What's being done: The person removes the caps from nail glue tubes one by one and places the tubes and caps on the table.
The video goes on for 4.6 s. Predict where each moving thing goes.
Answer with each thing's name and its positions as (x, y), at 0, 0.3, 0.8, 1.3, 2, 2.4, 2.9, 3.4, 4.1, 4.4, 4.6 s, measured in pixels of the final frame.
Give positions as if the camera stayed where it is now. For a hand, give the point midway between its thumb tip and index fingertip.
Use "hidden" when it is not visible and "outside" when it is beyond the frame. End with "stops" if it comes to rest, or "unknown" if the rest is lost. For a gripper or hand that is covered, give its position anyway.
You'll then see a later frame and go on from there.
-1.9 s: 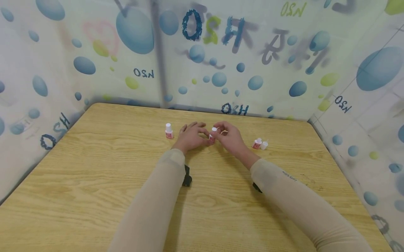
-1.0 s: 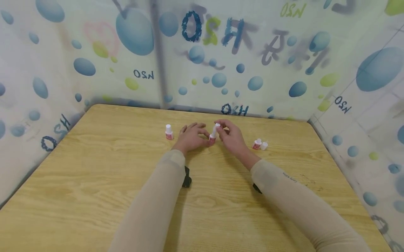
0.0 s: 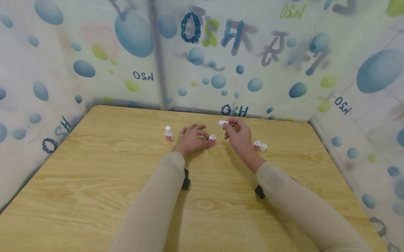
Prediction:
white nail glue brush cap: (223, 123) (222, 125) (226, 124) (226, 125) (222, 136) (221, 141) stops
left hand: (208, 142) (208, 142) (208, 141) (208, 142) (208, 142) (208, 142) (208, 141) (208, 141) (209, 141) (209, 134) (207, 129)
right hand: (222, 123) (221, 126) (223, 120) (222, 122) (218, 136) (217, 140) (216, 142) (216, 142) (217, 143) (220, 134) (220, 119)

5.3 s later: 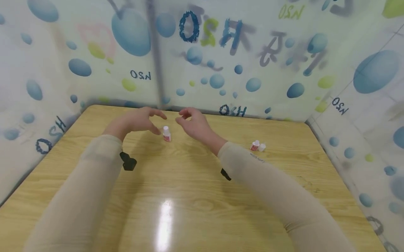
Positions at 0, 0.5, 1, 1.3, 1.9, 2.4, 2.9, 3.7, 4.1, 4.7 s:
left hand: (161, 125) (162, 134) (165, 136) stops
right hand: (174, 116) (166, 126) (163, 128) stops

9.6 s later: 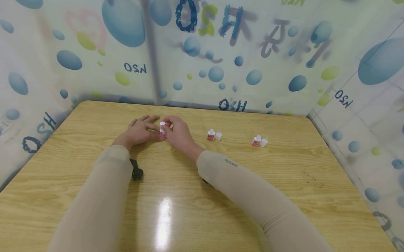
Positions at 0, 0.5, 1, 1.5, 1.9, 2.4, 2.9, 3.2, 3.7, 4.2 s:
white nail glue brush cap: (163, 125) (164, 121) (167, 117) (170, 116) (167, 118) (171, 124) (173, 133) stops
right hand: (159, 123) (160, 120) (163, 115) (165, 110) (163, 117) (164, 122) (168, 134) stops

